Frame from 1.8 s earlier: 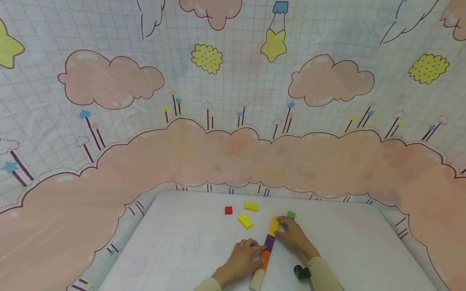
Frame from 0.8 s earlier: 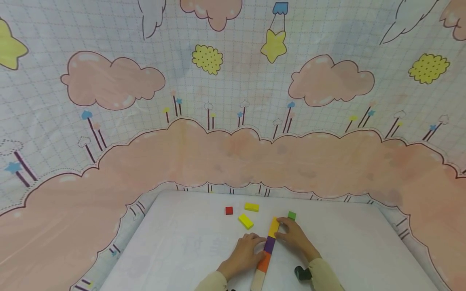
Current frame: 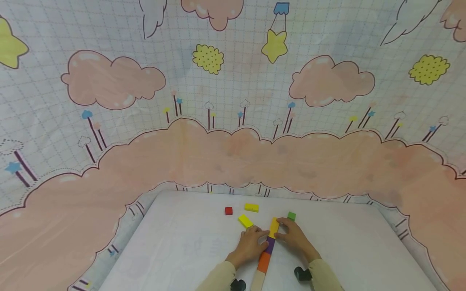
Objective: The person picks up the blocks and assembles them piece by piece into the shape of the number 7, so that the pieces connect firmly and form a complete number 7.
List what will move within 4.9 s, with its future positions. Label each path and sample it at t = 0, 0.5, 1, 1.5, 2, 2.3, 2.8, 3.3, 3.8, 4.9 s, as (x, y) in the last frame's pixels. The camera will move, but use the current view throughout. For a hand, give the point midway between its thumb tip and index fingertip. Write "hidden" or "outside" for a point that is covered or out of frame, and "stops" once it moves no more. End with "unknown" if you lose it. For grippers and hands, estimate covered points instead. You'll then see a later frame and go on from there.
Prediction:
right hand: (271, 227) (271, 227) (278, 223) (286, 220) (292, 219) stops

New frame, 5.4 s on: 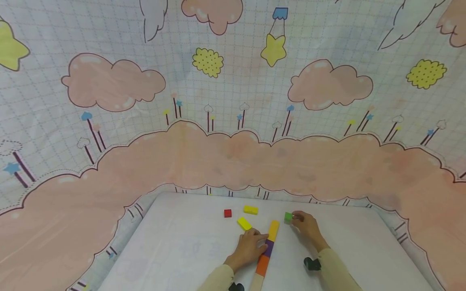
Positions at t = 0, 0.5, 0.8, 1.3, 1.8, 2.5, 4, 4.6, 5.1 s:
green cube block: (288, 217) (284, 216) (281, 215) (278, 216) stops
right hand: (288, 217) (284, 217) (281, 216) (277, 217) (277, 217) (276, 218) (275, 215) (274, 220) (273, 221)

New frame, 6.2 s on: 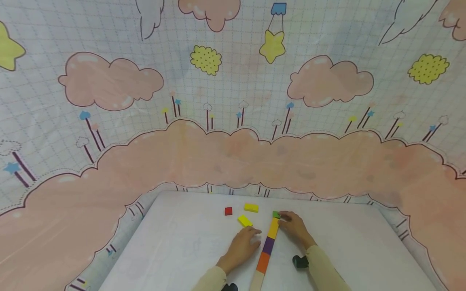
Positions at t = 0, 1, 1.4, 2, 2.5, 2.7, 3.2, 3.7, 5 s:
left hand: (257, 238) (241, 211) (240, 209) (241, 207) (244, 205) (244, 204) (244, 204) (244, 207) (242, 207)

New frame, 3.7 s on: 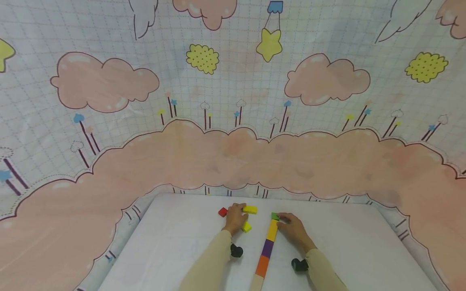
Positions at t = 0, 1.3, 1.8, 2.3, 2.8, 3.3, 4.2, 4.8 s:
yellow rectangular block: (250, 209) (249, 209) (248, 210) (249, 211) (254, 211) (258, 214) (263, 214) (264, 213)
left hand: (242, 209) (240, 209) (239, 210) (241, 210) (244, 210) (249, 213) (253, 212) (255, 213)

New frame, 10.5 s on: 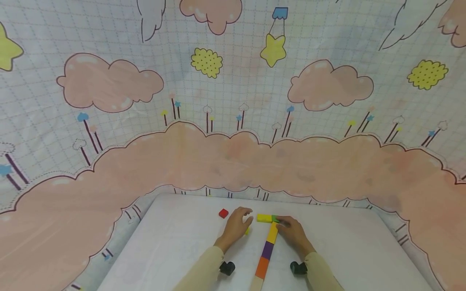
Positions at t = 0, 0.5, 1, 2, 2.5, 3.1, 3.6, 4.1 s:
left hand: (248, 214) (245, 217) (243, 226) (241, 231) (237, 229) (233, 226) stops

